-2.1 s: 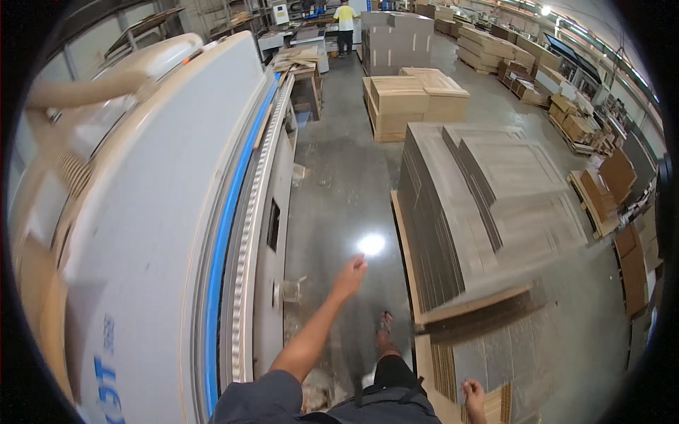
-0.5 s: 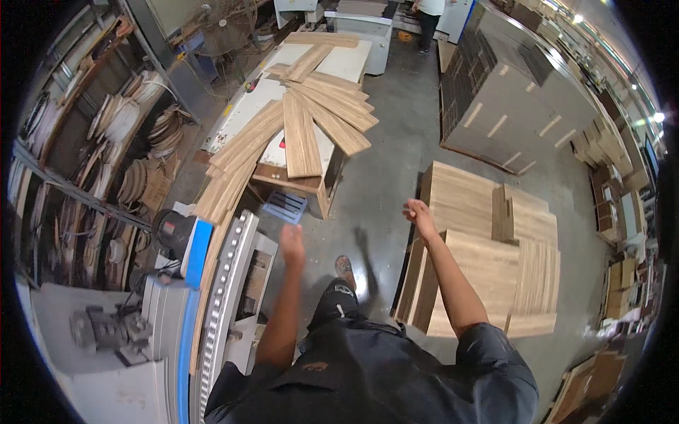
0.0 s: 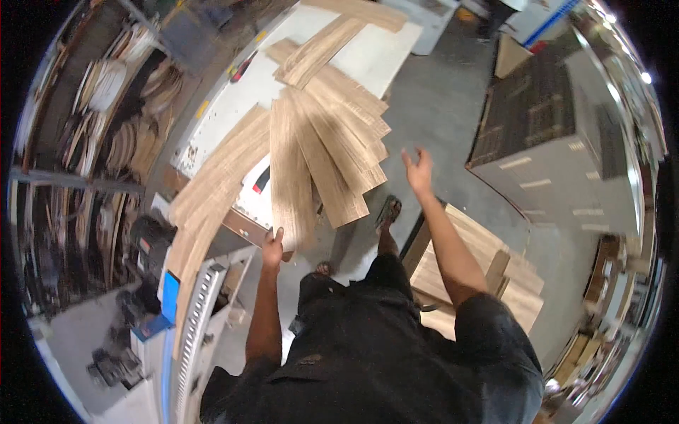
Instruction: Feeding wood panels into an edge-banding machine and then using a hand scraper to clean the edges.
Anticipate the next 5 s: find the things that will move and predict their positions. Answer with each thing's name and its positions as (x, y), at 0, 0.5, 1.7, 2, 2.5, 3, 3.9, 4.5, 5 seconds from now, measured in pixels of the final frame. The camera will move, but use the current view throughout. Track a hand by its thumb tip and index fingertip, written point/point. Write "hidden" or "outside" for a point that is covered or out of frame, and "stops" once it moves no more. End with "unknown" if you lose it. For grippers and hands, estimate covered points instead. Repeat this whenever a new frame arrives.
bundle of long wood-grain panels: (324, 148) (333, 136) (316, 109) (324, 104) (316, 106) (309, 97) (320, 66) (324, 71) (324, 73)
shorter wood-grain panel: (316, 51) (316, 51) (316, 51) (316, 51) (318, 60) (331, 77) hidden hidden hidden
left hand: (282, 228)/(279, 226) (318, 216)/(326, 226) (308, 166)/(316, 177) (333, 146)/(318, 155) (331, 151)/(312, 161) (320, 155)/(298, 167) (327, 147)/(304, 146) (327, 138)/(304, 140) (323, 127)/(303, 132)
right hand: (402, 151)/(417, 148) (369, 132)/(375, 137) (343, 163)/(361, 169) (351, 149)/(354, 157) (340, 41)/(318, 32) (355, 42)/(349, 36) (357, 93)/(350, 94) (366, 90)/(358, 93) (368, 90)/(362, 96)

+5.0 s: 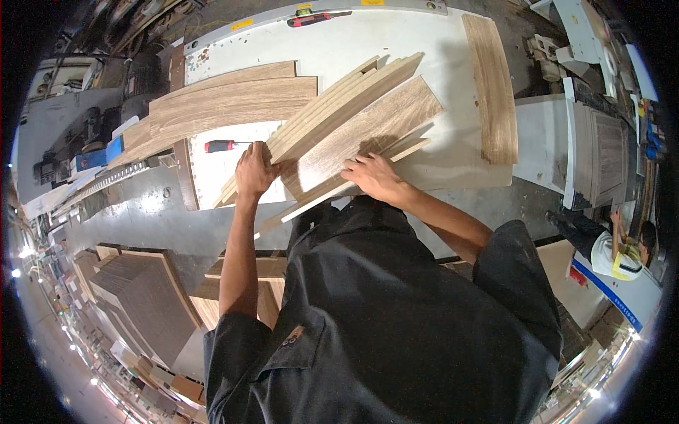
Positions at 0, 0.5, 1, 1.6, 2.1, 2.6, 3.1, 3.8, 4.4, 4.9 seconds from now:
right hand: (357, 176)/(347, 172) (372, 180)/(365, 166) (357, 161)/(348, 127) (363, 162)/(345, 128) (365, 154)/(346, 125) (349, 155)/(345, 133) (346, 182)/(349, 147) (356, 182)/(349, 156) (335, 160)/(327, 156) (321, 156)/(293, 121)

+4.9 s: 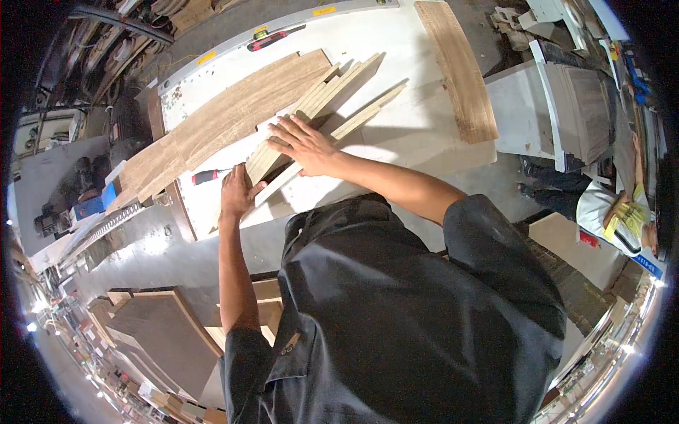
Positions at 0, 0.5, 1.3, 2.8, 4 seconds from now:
bundle of long wood-grain panels: (306, 129) (301, 137) (296, 180) (305, 176) (308, 172)
left hand: (268, 182)/(246, 164) (271, 194)/(246, 163) (224, 234)/(193, 226) (234, 206)/(234, 198) (212, 225)/(201, 212)
right hand: (301, 169)/(268, 141) (294, 165)/(272, 132) (336, 179)/(321, 136) (347, 172)/(334, 128) (346, 173)/(344, 122)

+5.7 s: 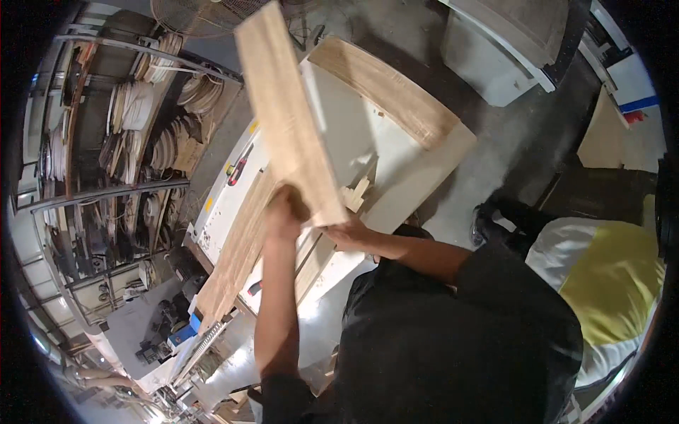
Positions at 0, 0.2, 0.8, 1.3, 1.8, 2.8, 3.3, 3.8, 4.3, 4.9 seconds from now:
bundle of long wood-grain panels: (324, 246) (304, 251) (325, 236) (325, 247) (323, 256) (324, 247) (328, 238) (326, 241) (317, 247) (321, 252)
shorter wood-grain panel: (286, 111) (365, 98) (370, 92) stops
long wood-grain panel: (249, 217) (249, 217) (249, 217) (249, 217) (263, 217) (303, 207) (311, 203) (315, 228) hidden hidden
left hand: (277, 195)/(278, 197) (367, 156)/(364, 143) (352, 207)/(333, 190) (320, 276)/(296, 265) (273, 252)/(238, 238) (301, 253)/(270, 223) (304, 253)/(278, 223) (294, 263)/(291, 257) (275, 306)/(268, 300) (280, 306)/(273, 296)
right hand: (332, 242)/(315, 217) (326, 227)/(319, 219) (320, 231)/(317, 221) (339, 244)/(322, 221) (329, 256)/(321, 231) (323, 250)/(317, 233) (326, 248)/(314, 234) (323, 248)/(301, 231) (370, 206)/(346, 161) (374, 194)/(361, 154)

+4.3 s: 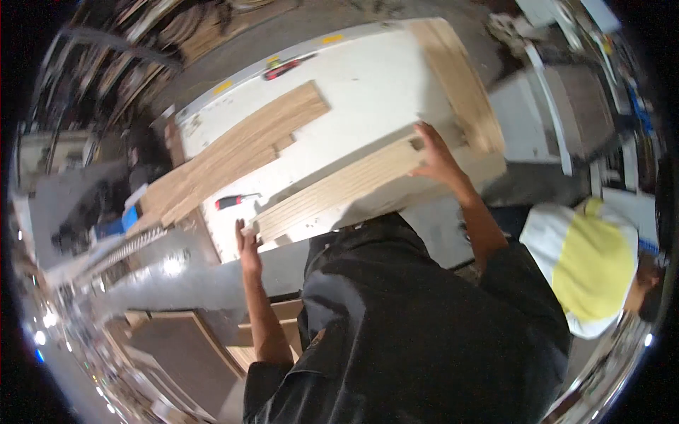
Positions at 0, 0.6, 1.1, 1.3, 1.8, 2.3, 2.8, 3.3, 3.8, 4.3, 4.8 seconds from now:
bundle of long wood-grain panels: (339, 185) (339, 192) (336, 195) (339, 194) (344, 192) (349, 190) (366, 173) (342, 135) (324, 155) (260, 181) (253, 182)
red and black utility knife: (230, 201) (230, 201) (230, 201) (230, 201) (230, 201) (230, 201) (230, 201) (230, 201) (230, 201) (230, 201) (247, 208)
left hand: (250, 229)/(240, 219) (256, 231)/(247, 217) (250, 233)/(251, 218) (249, 236)/(245, 220) (253, 231)/(243, 218) (321, 223)/(302, 191) (317, 219)/(302, 185) (331, 195)/(316, 158) (329, 200)/(310, 159) (303, 208)/(287, 174) (251, 212)/(245, 204)
right hand: (410, 174)/(417, 125) (420, 166)/(425, 128) (426, 151)/(418, 137) (423, 157)/(417, 139) (403, 179)/(411, 143) (405, 173)/(402, 140) (425, 166)/(416, 127) (375, 190)/(324, 99) (315, 211)/(255, 120) (295, 209)/(251, 122) (288, 204)/(247, 125)

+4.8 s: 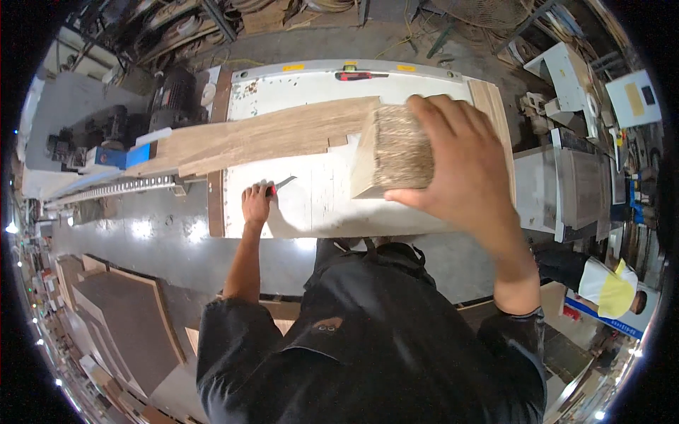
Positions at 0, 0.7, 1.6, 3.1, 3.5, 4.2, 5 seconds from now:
bundle of long wood-grain panels: (387, 151) (384, 147) (408, 156) (384, 156) (383, 162) (383, 150) (385, 160)
red and black utility knife: (269, 191) (332, 135) (347, 92) (374, 212) (349, 182) (366, 176) (367, 188)
left hand: (269, 198)/(265, 187) (314, 90)/(329, 88) (339, 101)/(315, 97) (350, 233)/(339, 184) (334, 200)/(317, 163) (340, 200)/(336, 153) (343, 210)/(339, 157)
right hand: (403, 182)/(417, 103) (385, 182)/(400, 113) (398, 148)/(393, 122) (398, 163)/(400, 111) (391, 182)/(399, 119) (392, 166)/(399, 105) (391, 181)/(402, 113)

